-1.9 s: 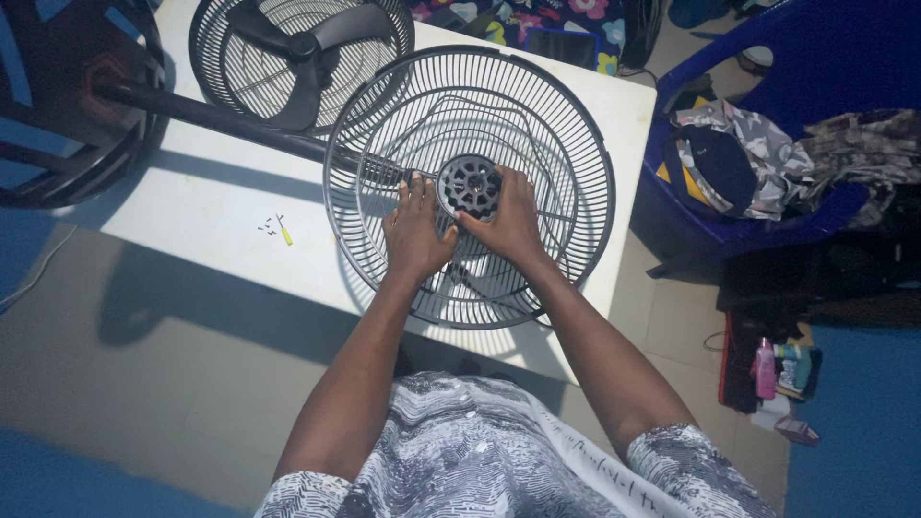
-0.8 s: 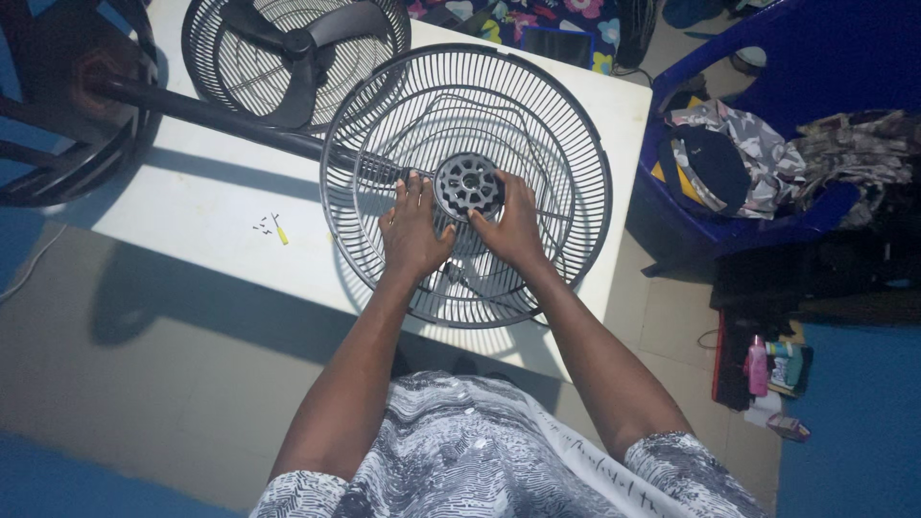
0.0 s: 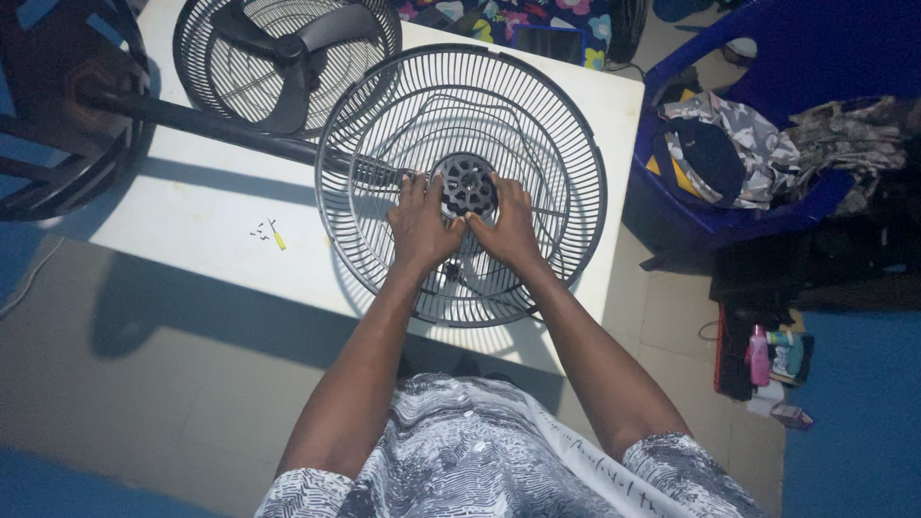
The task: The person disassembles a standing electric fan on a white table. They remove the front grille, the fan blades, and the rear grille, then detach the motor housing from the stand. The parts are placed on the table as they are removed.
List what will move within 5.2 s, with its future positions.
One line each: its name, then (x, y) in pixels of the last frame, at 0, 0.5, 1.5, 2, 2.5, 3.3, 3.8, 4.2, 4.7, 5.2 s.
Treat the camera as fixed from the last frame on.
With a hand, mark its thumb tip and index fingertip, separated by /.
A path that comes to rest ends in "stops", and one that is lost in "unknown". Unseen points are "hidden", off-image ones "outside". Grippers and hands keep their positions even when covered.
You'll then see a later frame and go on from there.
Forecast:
black round perforated locking nut: (466, 189) (469, 188) (465, 182) (469, 187) (464, 186) (464, 182) (466, 175) (470, 154) (456, 157) (423, 148)
left hand: (464, 220)/(434, 175) (470, 219)/(436, 177) (449, 207)/(429, 167) (451, 214)/(432, 172) (456, 216)/(433, 174) (456, 206)/(433, 177) (457, 186)/(443, 160) (452, 171)/(439, 152) (431, 147)/(446, 150) (397, 159)/(398, 139)
right hand: (471, 218)/(496, 172) (472, 218)/(499, 169) (457, 215)/(501, 170) (496, 197)/(498, 155) (491, 209)/(498, 182) (482, 197)/(489, 171) (489, 178)/(494, 175) (480, 167)/(497, 148) (478, 181)/(473, 163) (454, 165)/(461, 148)

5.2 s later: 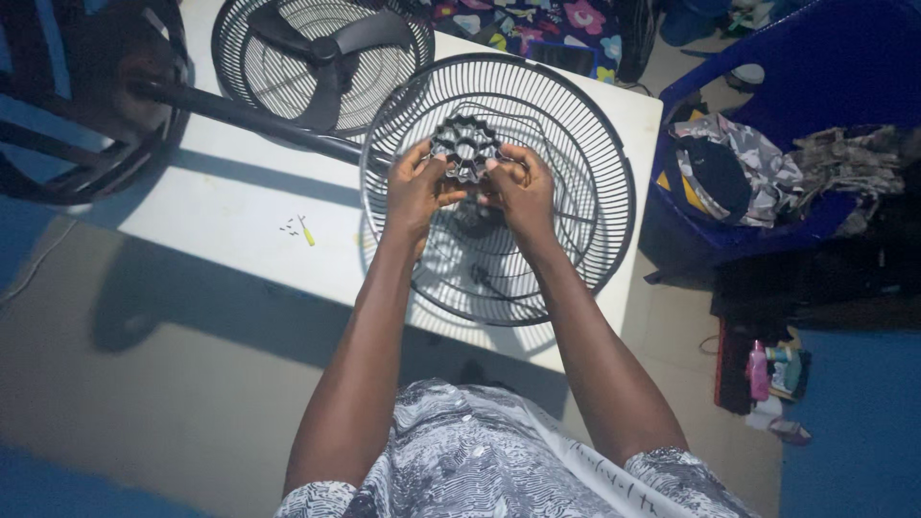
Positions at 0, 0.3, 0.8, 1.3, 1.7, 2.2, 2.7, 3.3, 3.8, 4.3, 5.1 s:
black round perforated locking nut: (465, 148) (429, 150) (361, 155) (339, 141) (328, 102) (291, 40) (332, 46) (358, 58) (373, 64) (324, 40) (324, 40)
left hand: (441, 156)/(440, 139) (412, 152)/(410, 136) (353, 153)/(364, 148) (342, 152)/(350, 146) (329, 116)/(333, 116) (281, 62)/(290, 60) (269, 45)/(275, 34) (272, 52)/(276, 30) (270, 51)/(274, 31) (274, 60)/(275, 41) (359, 86)/(360, 62)
right hand: (494, 165)/(499, 150) (467, 165)/(476, 155) (412, 174)/(422, 164) (397, 160)/(403, 154) (382, 124)/(391, 119) (347, 77)/(357, 77) (363, 77)/(373, 80) (385, 90)/(379, 89) (398, 100)/(398, 100) (350, 62)/(364, 51) (404, 74)/(418, 59)

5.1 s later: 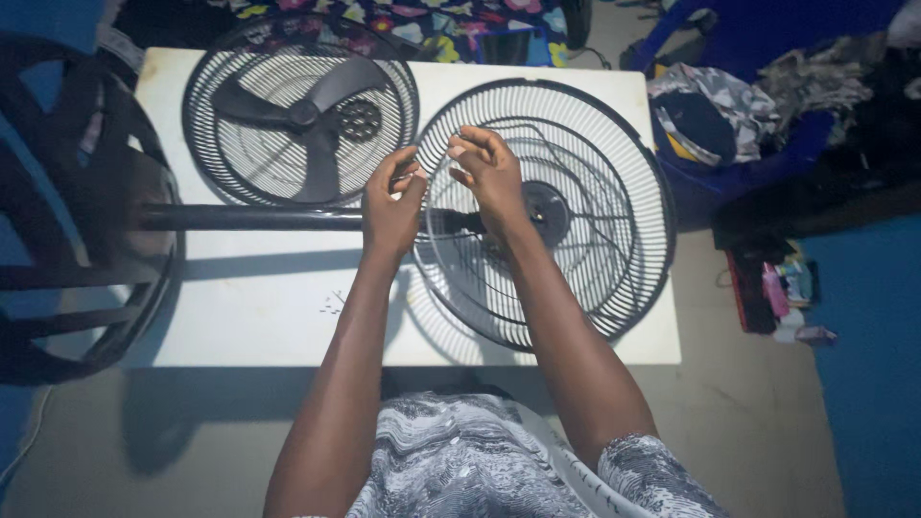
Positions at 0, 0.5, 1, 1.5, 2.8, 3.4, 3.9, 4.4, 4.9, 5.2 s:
black rear fan grille: (541, 213) (541, 213) (541, 213) (541, 213) (541, 213) (541, 213) (541, 213) (490, 217) stops
left hand: (422, 175)/(413, 149) (475, 193)/(471, 168) (475, 217)/(470, 193) (480, 220)/(475, 195) (442, 238)/(428, 213) (425, 240)/(415, 214) (381, 252)/(369, 228) (387, 260)/(353, 236) (385, 262)/(373, 244) (385, 252)/(375, 244)
right hand: (459, 151)/(463, 131) (550, 177)/(551, 164) (566, 222)/(565, 211) (566, 222)/(563, 212) (526, 233)/(521, 225) (501, 243)/(497, 234) (487, 239)/(490, 256) (472, 239)/(478, 257) (469, 245)/(472, 253) (471, 250)/(473, 257)

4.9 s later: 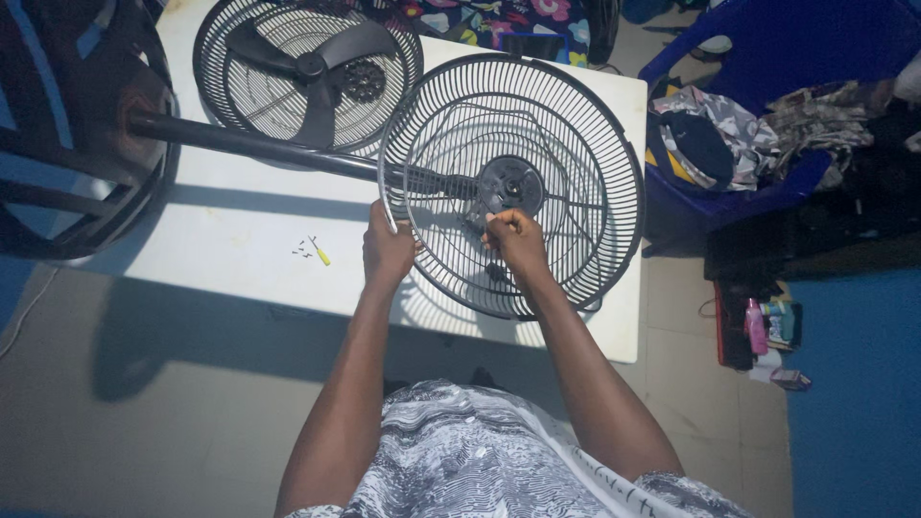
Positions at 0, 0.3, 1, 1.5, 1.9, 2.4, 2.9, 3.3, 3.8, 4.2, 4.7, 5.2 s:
black rear fan grille: (509, 187) (509, 186) (509, 186) (507, 189) (509, 188) (510, 188) (514, 187) (512, 184) (520, 177) (537, 165) (541, 137) (508, 114)
left hand: (405, 220)/(395, 201) (407, 210)/(397, 201) (402, 221)/(374, 196) (396, 218)/(365, 185) (408, 228)/(392, 201) (414, 225)/(405, 214) (414, 230)/(415, 216) (405, 232)/(409, 214) (404, 228)/(410, 213) (409, 221)/(414, 205) (407, 206)/(408, 188) (396, 203)/(388, 182)
right hand: (489, 217)/(490, 226) (490, 222)/(491, 230) (496, 227)/(497, 233) (477, 221)/(491, 198) (475, 231)/(490, 204) (473, 228)/(488, 201) (477, 231)/(490, 205) (479, 229)/(491, 202) (486, 222)/(498, 197) (496, 210)/(510, 187) (547, 174)/(552, 153) (603, 157)/(606, 146)

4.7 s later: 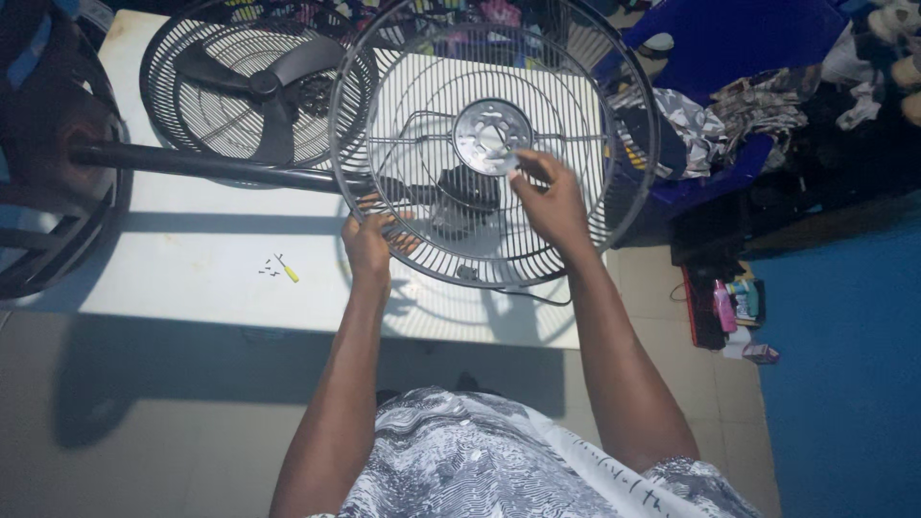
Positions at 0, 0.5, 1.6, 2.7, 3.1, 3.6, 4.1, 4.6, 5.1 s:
black rear fan grille: (492, 138) (460, 116) (443, 119) (456, 94) (451, 99) (432, 93) (380, 77) (326, 73) (323, 56)
left hand: (378, 215)/(378, 196) (366, 213)/(356, 192) (353, 213)/(347, 198) (395, 202)/(396, 186) (383, 208)/(389, 188) (362, 191)/(350, 181) (347, 198)/(331, 183) (302, 189)/(288, 175) (295, 161)/(259, 159)
right hand: (511, 174)/(515, 154) (563, 154)/(565, 144) (563, 181)/(587, 174) (555, 184)/(563, 183) (561, 186)/(545, 193) (524, 191)/(520, 188) (471, 183)/(472, 172) (437, 153)/(434, 155) (416, 132)/(413, 133)

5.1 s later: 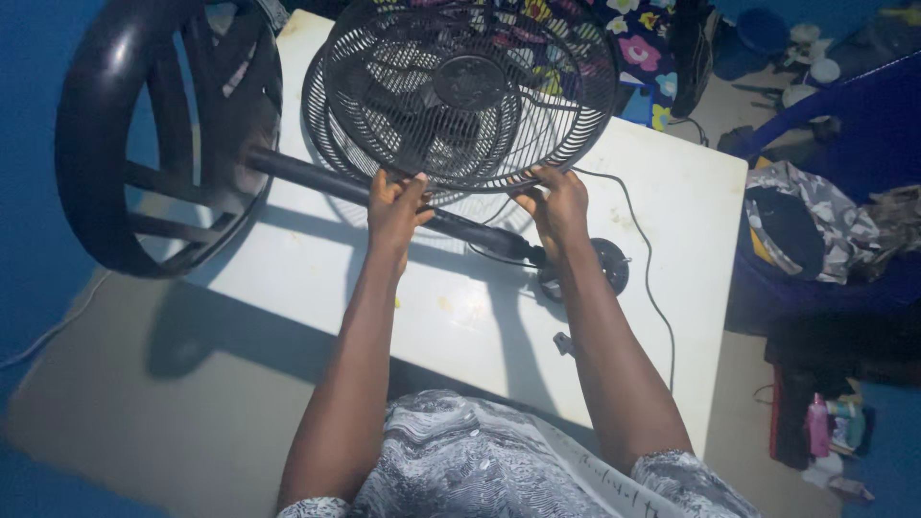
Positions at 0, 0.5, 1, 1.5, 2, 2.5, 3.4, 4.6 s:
black rear fan grille: (469, 83) (442, 58) (412, 71) (416, 91) stops
left hand: (422, 177)/(385, 167) (422, 173)/(381, 151) (415, 179)/(387, 144) (410, 177)/(394, 140) (411, 176)/(391, 142) (422, 174)/(403, 142) (474, 193)/(461, 158) (483, 215)/(478, 186)
right hand: (540, 170)/(537, 169) (502, 147)/(493, 143) (469, 147)/(463, 145) (471, 166)/(461, 166) (466, 169)/(462, 174) (477, 146)/(492, 137) (511, 176)/(526, 161) (534, 223)/(545, 210)

